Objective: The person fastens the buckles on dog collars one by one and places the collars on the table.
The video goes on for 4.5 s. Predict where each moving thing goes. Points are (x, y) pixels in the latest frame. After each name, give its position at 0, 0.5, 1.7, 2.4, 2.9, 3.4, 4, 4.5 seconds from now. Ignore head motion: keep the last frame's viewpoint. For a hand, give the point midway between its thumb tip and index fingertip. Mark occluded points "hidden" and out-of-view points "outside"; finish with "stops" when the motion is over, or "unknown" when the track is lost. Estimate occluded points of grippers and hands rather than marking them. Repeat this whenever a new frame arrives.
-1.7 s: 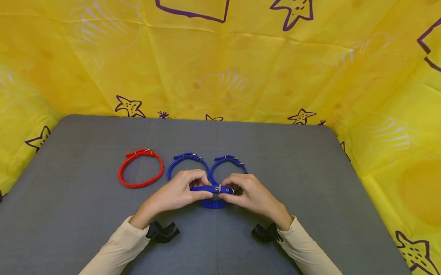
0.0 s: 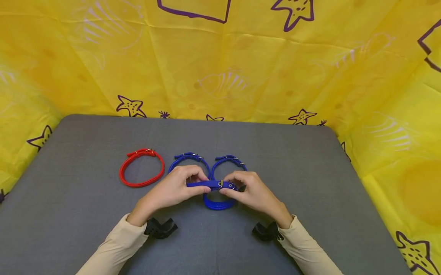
left hand: (206, 190) (209, 192) (217, 193) (217, 188) (217, 190) (215, 186) (213, 179) (215, 180)
right hand: (218, 190) (220, 191) (220, 187) (226, 182) (226, 188) (225, 186) (219, 188) (222, 184)

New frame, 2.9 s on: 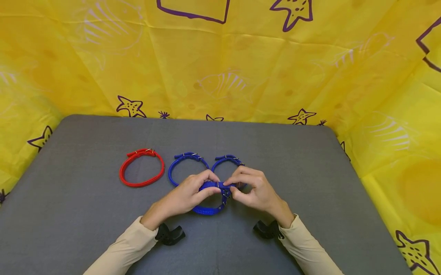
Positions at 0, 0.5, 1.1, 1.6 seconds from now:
blue dog collar: (209, 198) (208, 194) (208, 188) (212, 189)
left hand: (217, 189) (214, 186) (212, 179) (215, 180)

